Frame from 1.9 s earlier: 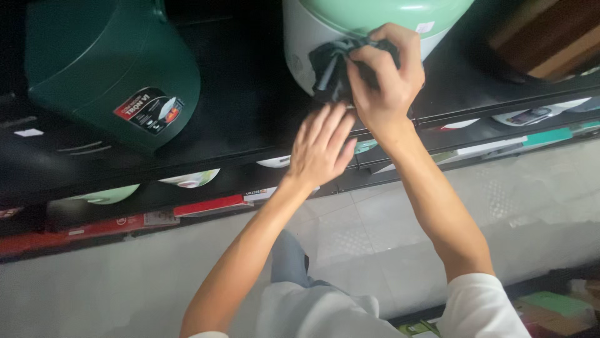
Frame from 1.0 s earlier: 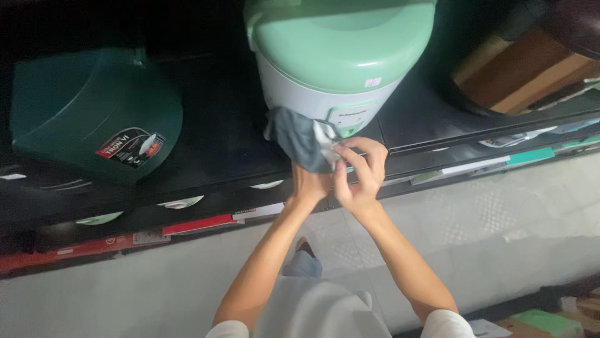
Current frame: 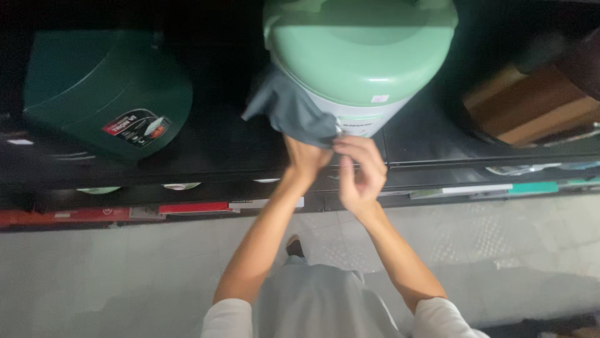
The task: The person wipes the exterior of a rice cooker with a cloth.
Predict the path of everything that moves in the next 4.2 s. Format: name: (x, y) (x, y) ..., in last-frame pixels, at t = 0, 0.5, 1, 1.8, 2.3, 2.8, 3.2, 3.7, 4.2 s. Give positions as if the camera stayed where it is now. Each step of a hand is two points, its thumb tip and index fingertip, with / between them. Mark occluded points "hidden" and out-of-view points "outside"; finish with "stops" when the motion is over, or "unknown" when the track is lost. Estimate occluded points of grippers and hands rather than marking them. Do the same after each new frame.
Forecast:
gray cloth with white lettering: (293, 111) (313, 140) (362, 136) (394, 128) (371, 141) (368, 149) (360, 147) (381, 137) (365, 153)
left hand: (338, 132)/(331, 124) (349, 148)/(341, 140) (340, 154)/(341, 149) (291, 111)/(277, 93) (292, 111)/(272, 84) (291, 113)/(273, 85) (286, 114)/(274, 84) stops
right hand: (343, 153)/(339, 146) (362, 175)/(345, 177) (355, 149)/(383, 132) (378, 127)/(413, 111) (326, 142)/(353, 122) (329, 150)/(329, 137) (329, 154)/(323, 142) (353, 143)/(359, 129) (335, 166)/(328, 152)

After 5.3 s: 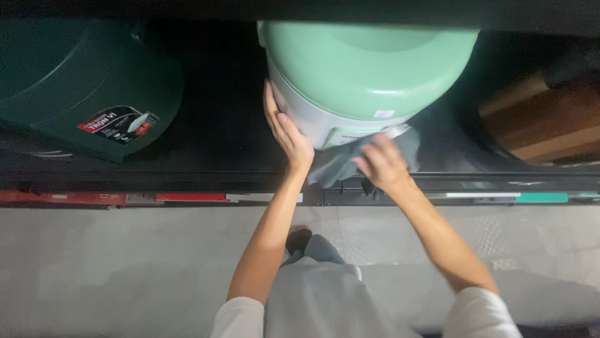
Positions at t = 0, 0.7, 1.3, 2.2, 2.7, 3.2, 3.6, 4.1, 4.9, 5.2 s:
gray cloth with white lettering: (361, 158) (376, 155) (370, 162) (293, 129) (311, 142) (290, 145) (337, 176) (369, 153) (332, 167) (368, 190)
left hand: (281, 114)/(269, 83) (277, 112)/(265, 83) (278, 117)/(266, 89) (312, 125)/(306, 116) (352, 150)/(345, 138) (329, 150)/(318, 137) (346, 197)/(338, 178) (332, 181)/(324, 166) (302, 166)/(297, 147) (370, 218)/(374, 199)
right hand: (353, 156)/(364, 143) (363, 138)/(409, 121) (342, 151)/(360, 137) (336, 205)/(307, 188) (388, 178)/(362, 184) (348, 185)/(336, 198) (344, 185)/(346, 171) (364, 142)/(405, 126) (386, 183)/(386, 175) (395, 197)/(395, 162)

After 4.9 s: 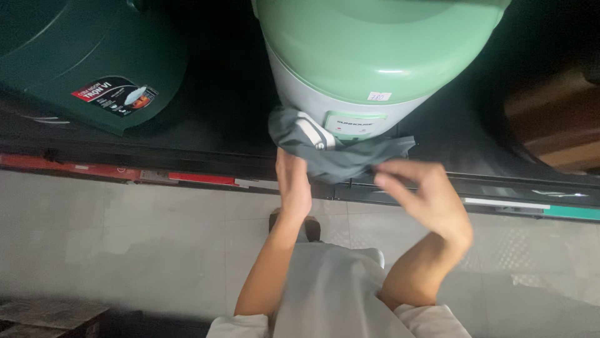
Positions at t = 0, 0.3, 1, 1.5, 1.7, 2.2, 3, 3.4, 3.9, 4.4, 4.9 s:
gray cloth with white lettering: (333, 150) (365, 174) (340, 171) (330, 170) (331, 175) (329, 162) (356, 153) (354, 165) (363, 177) (360, 164) (363, 165)
left hand: (301, 147)/(299, 128) (364, 204)/(370, 185) (300, 163)/(296, 154) (263, 134)/(268, 142) (262, 154)/(270, 132) (267, 140)/(269, 160) (359, 194)/(348, 144) (329, 181)/(338, 166) (329, 167)/(332, 143) (345, 195)/(348, 182) (320, 165)/(298, 144)
right hand: (389, 171)/(391, 163) (391, 183)/(396, 145) (382, 183)/(398, 158) (391, 171)/(401, 154) (397, 167)/(410, 169) (402, 164)/(412, 143) (405, 173)/(406, 139) (365, 185)/(392, 141) (400, 183)/(382, 165) (382, 202)/(401, 132) (392, 182)/(428, 143)

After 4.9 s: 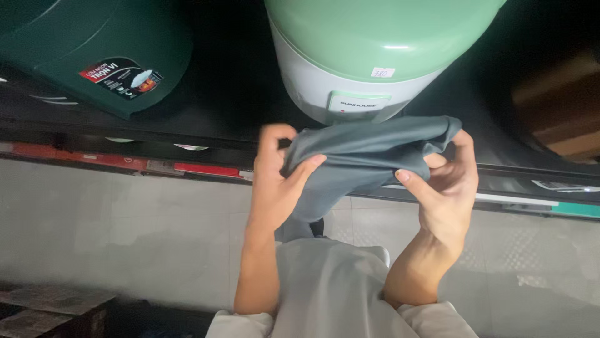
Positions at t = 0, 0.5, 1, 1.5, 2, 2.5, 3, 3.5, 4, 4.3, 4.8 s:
gray cloth with white lettering: (366, 155) (369, 174) (373, 158) (405, 168) (413, 110) (400, 117) (395, 123) (433, 101) (481, 65) (408, 118) (377, 131)
left hand: (322, 155)/(300, 133) (334, 183)/(325, 168) (383, 187)/(377, 166) (377, 179)/(373, 166) (292, 101)/(282, 84) (277, 79)/(263, 43) (272, 74)/(268, 43) (272, 75)/(268, 45) (271, 77)/(267, 46) (272, 80)/(267, 49) (268, 79)/(264, 51)
right hand: (395, 172)/(432, 132) (409, 178)/(429, 157) (386, 168)/(370, 173) (406, 159)/(400, 141) (377, 98)/(375, 85) (350, 121)/(354, 105) (355, 126)/(360, 111) (375, 116)/(385, 102) (413, 86)/(429, 65) (406, 110)/(417, 105) (327, 133)/(328, 122)

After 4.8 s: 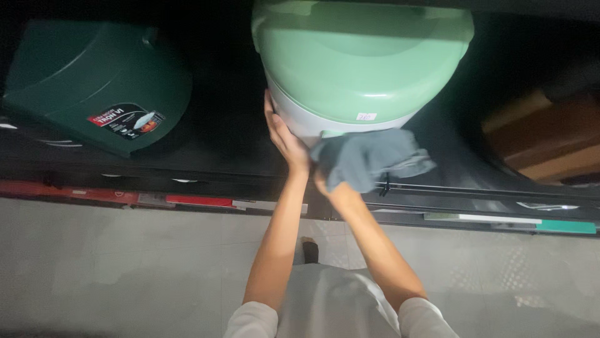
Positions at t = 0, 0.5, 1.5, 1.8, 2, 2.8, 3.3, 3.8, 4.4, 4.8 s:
gray cloth with white lettering: (370, 158) (428, 114) (368, 166) (428, 125) (447, 115) (465, 108) (411, 140) (384, 170) (362, 175) (279, 145)
mint green and white rice cooker: (358, 71) (363, 71) (355, 76) (351, 76) (352, 79) (352, 79) (349, 80) (357, 83) (354, 74) (354, 74)
left hand: (273, 117)/(268, 91) (277, 116)/(272, 89) (253, 119)/(260, 93) (295, 140)/(265, 112) (301, 142)/(265, 112) (296, 147)/(263, 112) (293, 144)/(261, 111) (258, 101)/(260, 67) (255, 96)/(260, 65) (257, 90)/(267, 60)
right hand: (325, 161)/(326, 151) (471, 72)/(455, 55) (341, 165)/(344, 154) (383, 136)/(395, 116) (440, 124)/(439, 101) (425, 119)/(431, 95) (426, 134)/(419, 115) (365, 172)/(367, 153) (339, 162)/(338, 147) (277, 153)/(275, 139)

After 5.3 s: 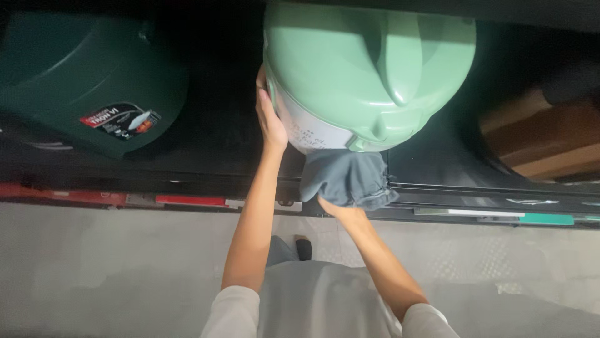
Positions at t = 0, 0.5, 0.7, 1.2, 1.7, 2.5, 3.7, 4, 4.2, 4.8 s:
gray cloth with white lettering: (345, 178) (418, 149) (378, 142) (319, 171) (399, 159) (393, 170) (426, 124) (392, 171) (394, 188) (375, 205)
left hand: (260, 93)/(266, 63) (259, 95)/(266, 64) (260, 91)/(267, 59) (255, 96)/(263, 65) (257, 96)/(264, 65) (257, 94)/(261, 64) (291, 122)/(269, 100) (356, 158)/(361, 150) (384, 192)/(372, 163) (371, 213)/(374, 197)
right hand: (326, 168)/(326, 153) (368, 150)/(369, 136) (323, 150)/(322, 134) (302, 173)/(301, 158) (355, 154)/(357, 140) (351, 159)/(352, 144) (368, 138)/(371, 123) (347, 177)/(349, 160) (352, 188)/(353, 170) (389, 254)/(387, 242)

